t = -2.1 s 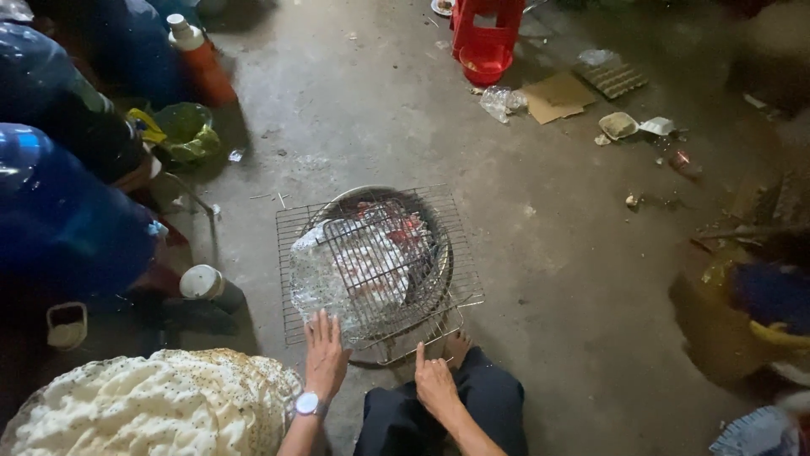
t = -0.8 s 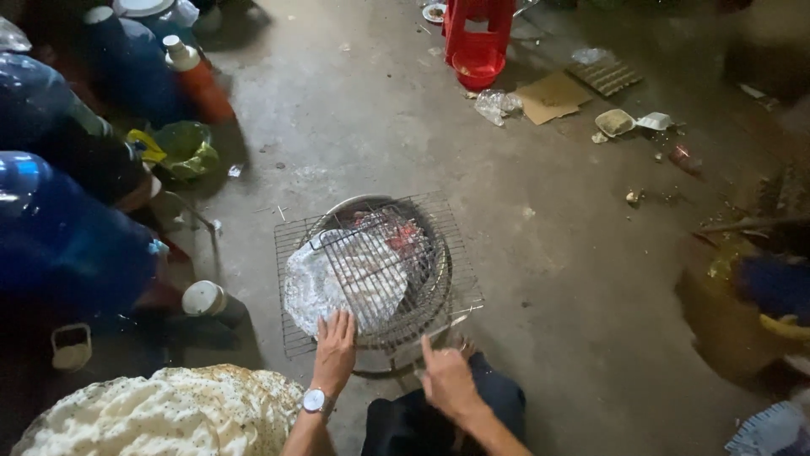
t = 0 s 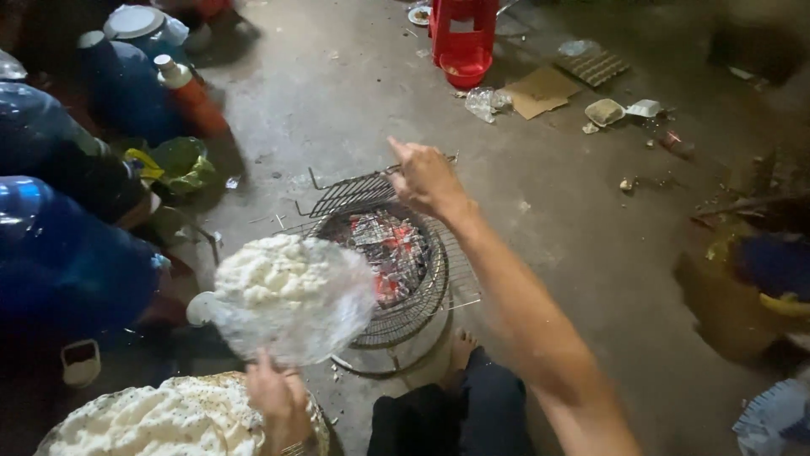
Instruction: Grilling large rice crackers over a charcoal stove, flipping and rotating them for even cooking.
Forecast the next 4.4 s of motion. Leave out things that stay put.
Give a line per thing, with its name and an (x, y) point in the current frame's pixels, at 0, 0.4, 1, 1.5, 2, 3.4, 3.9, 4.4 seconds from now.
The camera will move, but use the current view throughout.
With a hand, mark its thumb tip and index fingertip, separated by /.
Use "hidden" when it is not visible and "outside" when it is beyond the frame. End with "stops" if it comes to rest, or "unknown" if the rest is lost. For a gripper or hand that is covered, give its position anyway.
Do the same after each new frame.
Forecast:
large round rice cracker: (294, 300) (367, 289) (374, 288) (374, 288) (374, 288) (365, 273) (347, 301) (336, 304)
small wire grill rack with handle: (364, 191) (367, 248) (384, 279) (383, 280) (383, 281) (355, 234) (360, 231) (383, 280)
left hand: (255, 355)/(270, 356) (371, 344)/(379, 342) (374, 381)/(377, 370) (355, 369)/(348, 356) (361, 368)/(337, 343) (378, 294)/(380, 281) (302, 326)/(304, 330) (286, 338)/(275, 336)
right hand: (390, 176)/(392, 135) (413, 306)/(403, 267) (418, 375)/(416, 344) (419, 380)/(414, 347) (419, 380)/(414, 348) (409, 247)/(404, 205) (401, 237)/(396, 194) (437, 375)/(432, 343)

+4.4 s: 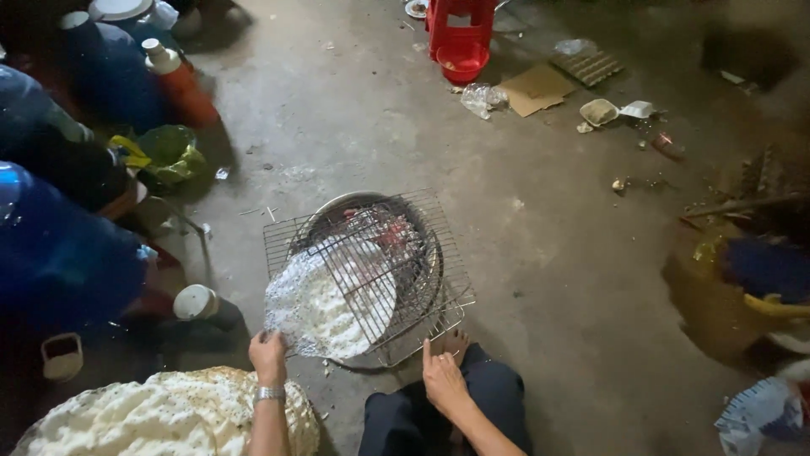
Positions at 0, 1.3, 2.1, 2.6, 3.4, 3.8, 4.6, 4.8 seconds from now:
large round rice cracker: (330, 299) (327, 294) (327, 294) (343, 263) (387, 295) stops
small wire grill rack with handle: (378, 276) (375, 277) (375, 279) (363, 242) (390, 276) stops
left hand: (279, 333)/(268, 331) (349, 354)/(344, 319) (352, 344)/(347, 318) (340, 290)/(336, 297) (342, 352)/(359, 349) (367, 403)/(365, 393) (387, 439)/(381, 406) (390, 433)/(376, 407)
right hand: (432, 371)/(428, 339) (430, 370)/(424, 338) (431, 373)/(425, 340) (414, 261)/(421, 222) (417, 382)/(411, 346) (411, 376)/(407, 345) stops

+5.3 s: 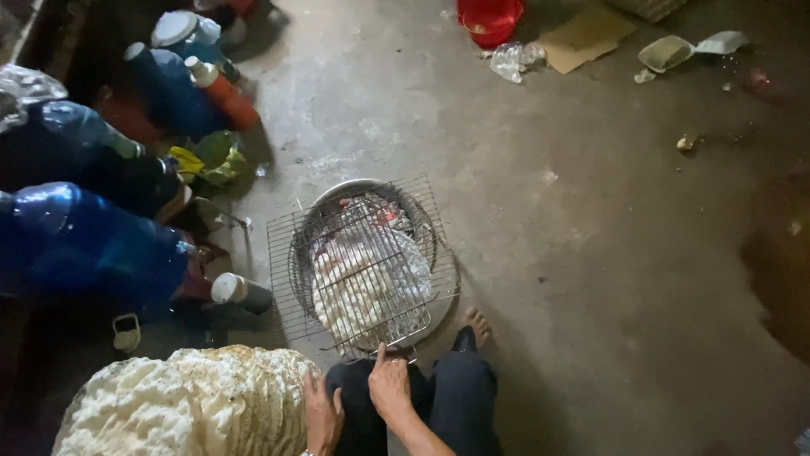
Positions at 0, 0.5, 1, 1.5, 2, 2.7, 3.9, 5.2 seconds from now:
large round rice cracker: (371, 286) (371, 286) (371, 286) (371, 286) (371, 286) (357, 269) (310, 284) (310, 284)
small wire grill rack with handle: (367, 270) (364, 275) (364, 278) (363, 278) (342, 278) (297, 205) (364, 275) (360, 276)
left hand: (337, 393)/(326, 375) (326, 395)/(311, 375) (321, 389)/(312, 355) (328, 369)/(315, 337) (334, 363)/(314, 333) (315, 291)/(321, 272) (284, 352)/(299, 348) (321, 351)/(314, 319)
right hand: (381, 373)/(384, 343) (385, 371)/(386, 342) (392, 376)/(389, 344) (387, 379)/(385, 348) (363, 380)/(363, 347) (339, 192)/(331, 152) (404, 370)/(406, 339) (405, 371)/(403, 340)

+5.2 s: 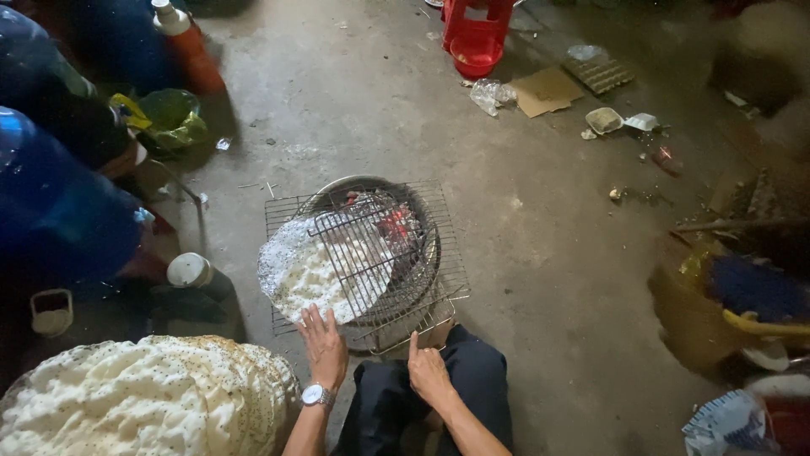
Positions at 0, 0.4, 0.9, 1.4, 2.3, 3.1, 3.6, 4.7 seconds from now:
large round rice cracker: (324, 269) (324, 269) (324, 269) (325, 269) (378, 277) (387, 274) stops
small wire grill rack with handle: (373, 266) (374, 266) (374, 267) (374, 260) (371, 215) (381, 264) stops
left hand: (332, 340)/(329, 307) (332, 332)/(330, 301) (331, 331)/(331, 299) (334, 318)/(337, 295) (340, 314)/(346, 310) (315, 372)/(339, 369) (326, 371)/(339, 364) (344, 360)/(330, 338)
right hand: (416, 362)/(416, 331) (417, 365)/(417, 333) (416, 366)/(416, 335) (415, 363)/(419, 328) (371, 250)/(374, 205) (403, 367)/(401, 336) stops

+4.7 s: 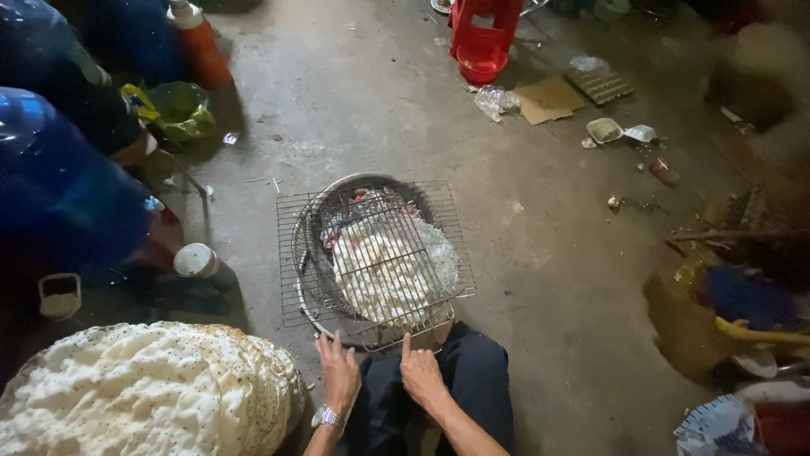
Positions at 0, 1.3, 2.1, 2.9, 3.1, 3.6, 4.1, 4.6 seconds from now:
large round rice cracker: (395, 270) (397, 269) (367, 264) (341, 266) stops
small wire grill rack with handle: (387, 262) (391, 246) (404, 156) (385, 262) stops
left hand: (351, 353)/(337, 332) (380, 328)/(377, 296) (332, 300)/(332, 300) (299, 302)/(302, 298) (299, 316)/(295, 315) (503, 429)/(502, 421) (557, 434)/(548, 413) (363, 327)/(343, 294)
right hand: (410, 364)/(409, 333) (412, 337)/(413, 305) (434, 130)/(426, 89) (417, 362)/(418, 333) stops

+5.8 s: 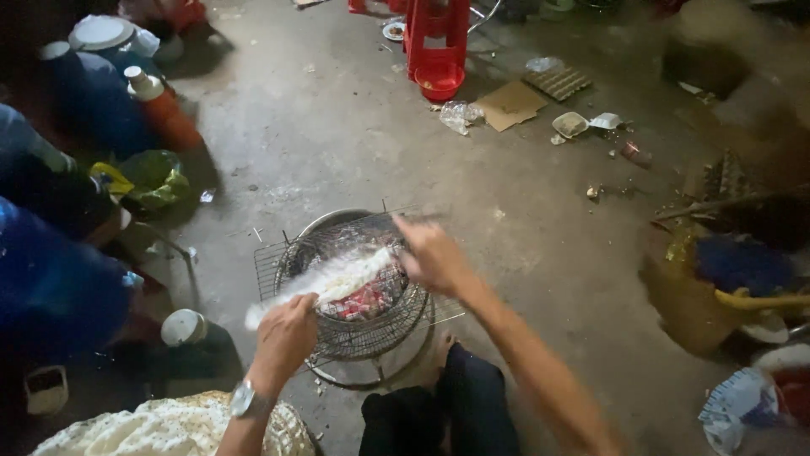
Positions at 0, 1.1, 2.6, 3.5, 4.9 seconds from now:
large round rice cracker: (324, 284) (360, 314) (360, 314) (360, 314) (345, 300)
small wire grill rack with handle: (346, 246) (370, 290) (368, 295) (372, 298) (351, 192)
left hand: (305, 314)/(315, 298) (334, 369)/(346, 366) (328, 372)/(325, 336) (340, 370)/(330, 333) (287, 321)/(294, 328)
right hand: (401, 254)/(394, 211) (405, 392)/(400, 359) (404, 395)/(399, 363) (407, 387)/(401, 364) (410, 163)/(389, 132)

